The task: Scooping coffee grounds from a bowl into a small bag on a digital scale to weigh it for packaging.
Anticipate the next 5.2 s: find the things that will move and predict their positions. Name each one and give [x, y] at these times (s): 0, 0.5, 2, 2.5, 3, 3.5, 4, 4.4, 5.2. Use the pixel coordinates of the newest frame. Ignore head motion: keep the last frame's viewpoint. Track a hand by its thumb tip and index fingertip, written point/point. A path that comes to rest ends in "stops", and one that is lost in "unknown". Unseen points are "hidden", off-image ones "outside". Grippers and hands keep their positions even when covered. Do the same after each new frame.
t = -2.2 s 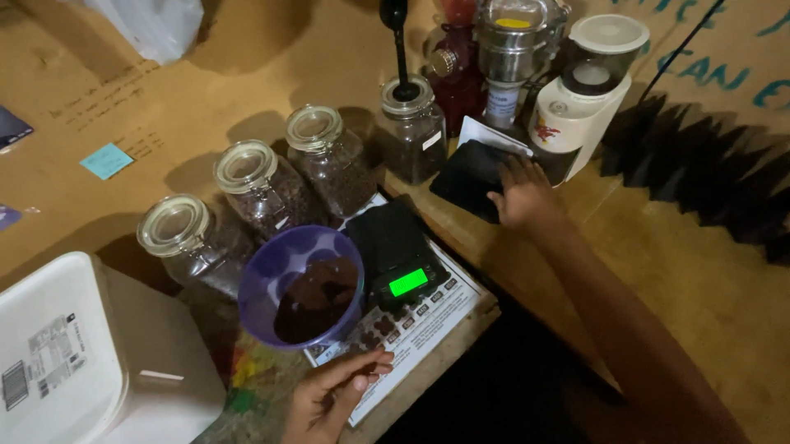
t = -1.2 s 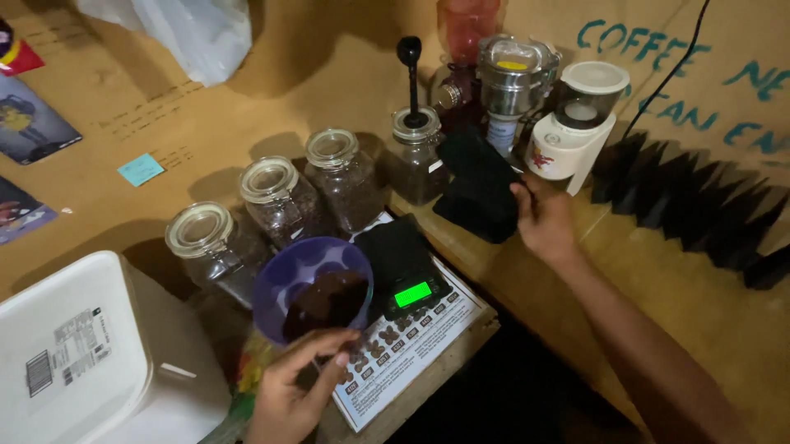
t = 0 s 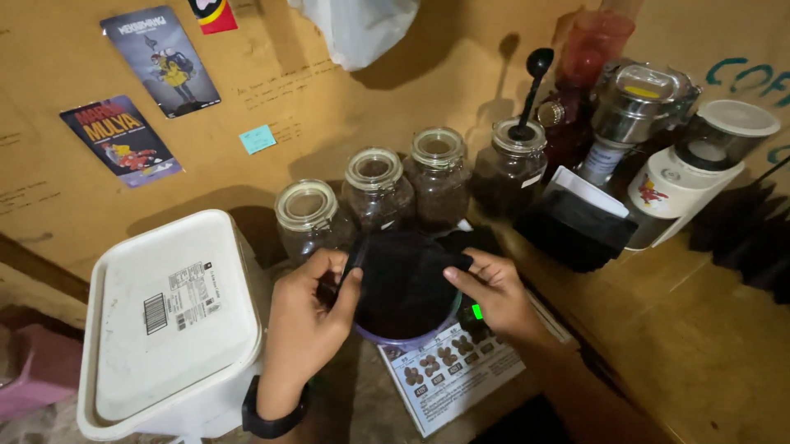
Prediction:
small black pouch bag: [405, 274] [386, 256] [407, 261] [415, 262] [404, 255] [401, 256] [376, 239] [379, 234] [386, 253]
left hand: [355, 273]/[347, 287] [354, 271]/[349, 277] [411, 290]/[404, 303] [411, 281]/[402, 290] [399, 287]/[388, 288] [392, 242]/[399, 246] [398, 240]/[360, 233] [420, 256]/[349, 230] [344, 238]/[330, 222]
right hand: [448, 272]/[442, 276] [438, 266]/[452, 239] [435, 300]/[438, 309] [428, 296]/[430, 302] [427, 280]/[432, 284] [417, 278]/[420, 284] [413, 290]/[412, 283] [405, 292]/[400, 273] [421, 287]/[417, 280]

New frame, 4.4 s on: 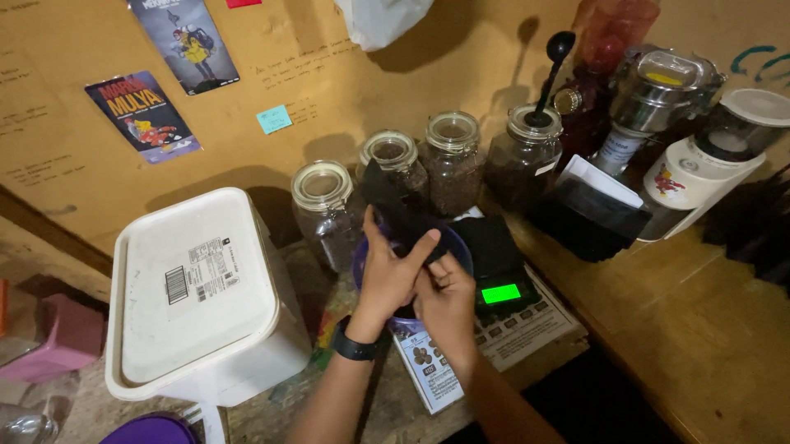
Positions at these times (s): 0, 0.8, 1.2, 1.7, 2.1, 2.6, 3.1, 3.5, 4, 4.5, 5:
small black pouch bag: [397, 212] [404, 231] [407, 229] [404, 232] [399, 234] [397, 234] [400, 234] [403, 240] [403, 239] [395, 235] [401, 238]
left hand: [440, 232]/[368, 207] [366, 212]/[353, 195] [361, 213]/[359, 217] [342, 225]/[345, 228] [342, 225]/[342, 227] [339, 226]/[343, 234] [349, 229]/[353, 234] [362, 224]/[359, 229] [347, 225]/[353, 238] [338, 220]/[344, 229] [349, 217]/[355, 224]
right hand: [420, 271]/[416, 252] [436, 266]/[432, 259] [439, 264]/[436, 257] [443, 260]/[440, 253] [435, 253]/[436, 250] [431, 252]/[436, 259] [438, 256]/[438, 256] [440, 262]/[436, 257] [437, 259]/[442, 266] [430, 259]/[431, 259] [426, 265]/[436, 269]

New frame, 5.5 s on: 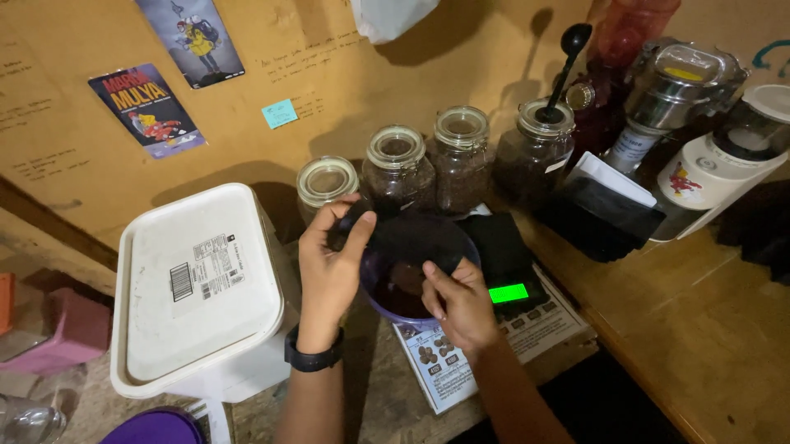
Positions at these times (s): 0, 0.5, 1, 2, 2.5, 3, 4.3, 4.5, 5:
small black pouch bag: [409, 238] [403, 239] [397, 231] [408, 232] [409, 231] [402, 225] [398, 219] [399, 217] [374, 211]
left hand: [368, 212]/[362, 221] [356, 220]/[356, 230] [349, 220]/[352, 229] [390, 220]/[382, 228] [399, 229]/[389, 226] [410, 221]/[346, 184] [455, 262]/[384, 200] [441, 262]/[387, 201] [424, 244]/[371, 199]
right hand: [429, 267]/[427, 263] [439, 271]/[435, 272] [439, 254]/[442, 278] [446, 240]/[456, 265] [447, 241]/[457, 263] [442, 240]/[447, 260] [443, 272]/[446, 263] [444, 266]/[443, 259] [426, 278]/[428, 266]

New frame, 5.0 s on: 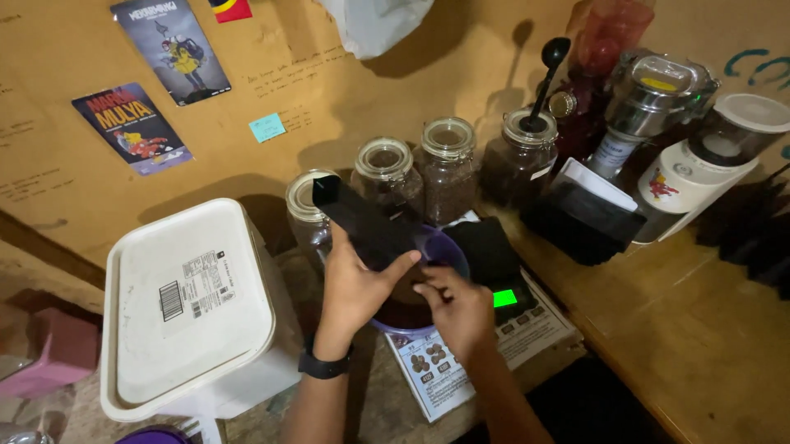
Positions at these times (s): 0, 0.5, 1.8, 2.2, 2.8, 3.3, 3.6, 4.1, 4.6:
small black pouch bag: [364, 224] [377, 227] [383, 232] [379, 236] [380, 234] [361, 228] [347, 220] [354, 220] [361, 221]
small metal spoon: hidden hidden [406, 348] [417, 337] [404, 318] [410, 298] [402, 293] [403, 306] [410, 306]
left hand: [414, 256]/[361, 212] [417, 268]/[355, 205] [418, 277]/[356, 207] [421, 285]/[367, 211] [412, 284]/[367, 212] [401, 276]/[340, 207] [389, 271]/[329, 207] [396, 268]/[337, 198] [402, 268]/[347, 201]
right hand: [417, 287]/[419, 275] [405, 298]/[408, 288] [421, 353]/[418, 344] [438, 346]/[420, 333] [413, 332]/[404, 316] [413, 303]/[415, 304] [405, 290]/[409, 289] [410, 311]/[407, 313] [421, 312]/[415, 313]

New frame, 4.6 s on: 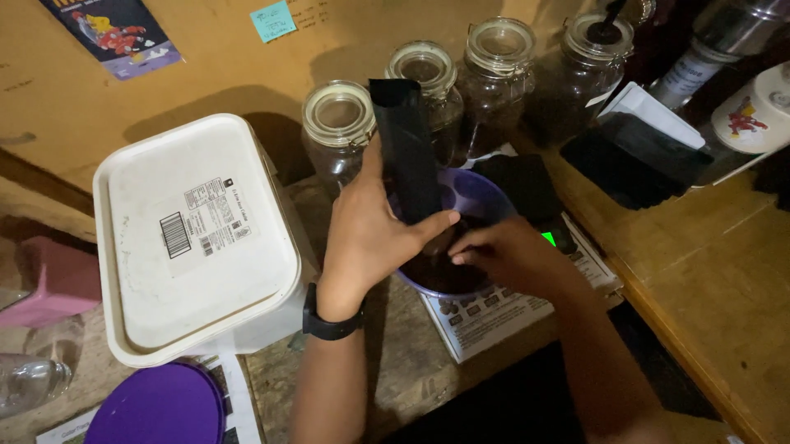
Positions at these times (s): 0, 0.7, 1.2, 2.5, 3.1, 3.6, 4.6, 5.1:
small black pouch bag: [405, 150] [414, 161] [421, 175] [433, 170] [437, 182] stops
small metal spoon: [444, 250] [453, 247] [454, 230] [471, 226] [477, 237] [472, 236] [455, 244] [443, 252]
left hand: [455, 212]/[386, 123] [456, 223]/[392, 131] [448, 245]/[394, 146] [454, 231]/[408, 147] [458, 251]/[409, 164] [453, 247]/[400, 168] stops
right hand: [458, 257]/[449, 258] [464, 256]/[458, 255] [454, 240]/[449, 240] [480, 224]/[476, 224] [486, 240]/[489, 245] [489, 235]/[496, 241] [465, 244]/[478, 253] [458, 262]/[456, 262]

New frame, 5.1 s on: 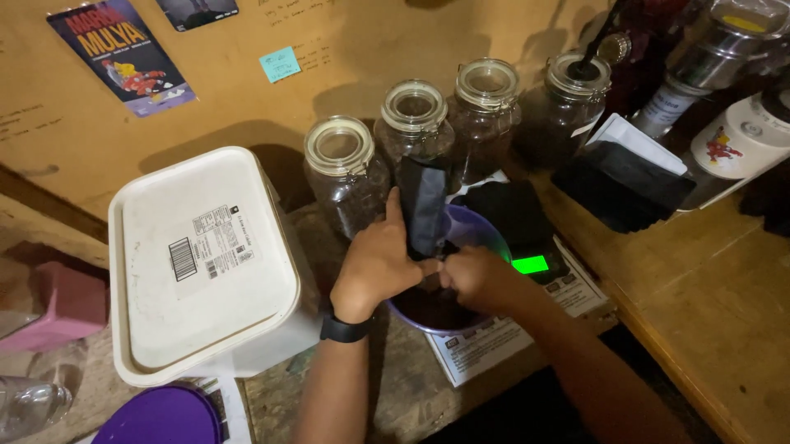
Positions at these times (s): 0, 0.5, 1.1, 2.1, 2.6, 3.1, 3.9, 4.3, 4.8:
small black pouch bag: [422, 207] [417, 205] [415, 202] [415, 200] [413, 200] [415, 204] [405, 173] [383, 168] [379, 166]
small metal spoon: [437, 274] [443, 265] [436, 275] [440, 269] [443, 276] [461, 284] [483, 279] stops
left hand: [442, 267]/[394, 193] [441, 262]/[388, 192] [445, 256]/[384, 193] [448, 254]/[385, 191] [445, 251]/[383, 192] [448, 253]/[385, 194] [456, 212]/[409, 168] [428, 199]/[400, 169] [424, 198]/[395, 155]
right hand: [452, 284]/[450, 284] [460, 273]/[462, 267] [456, 278]/[442, 280] [457, 265]/[445, 268] [454, 283]/[446, 291] [475, 274]/[464, 283] [508, 277]/[494, 278] [507, 277]/[491, 278] [502, 278]/[487, 280]

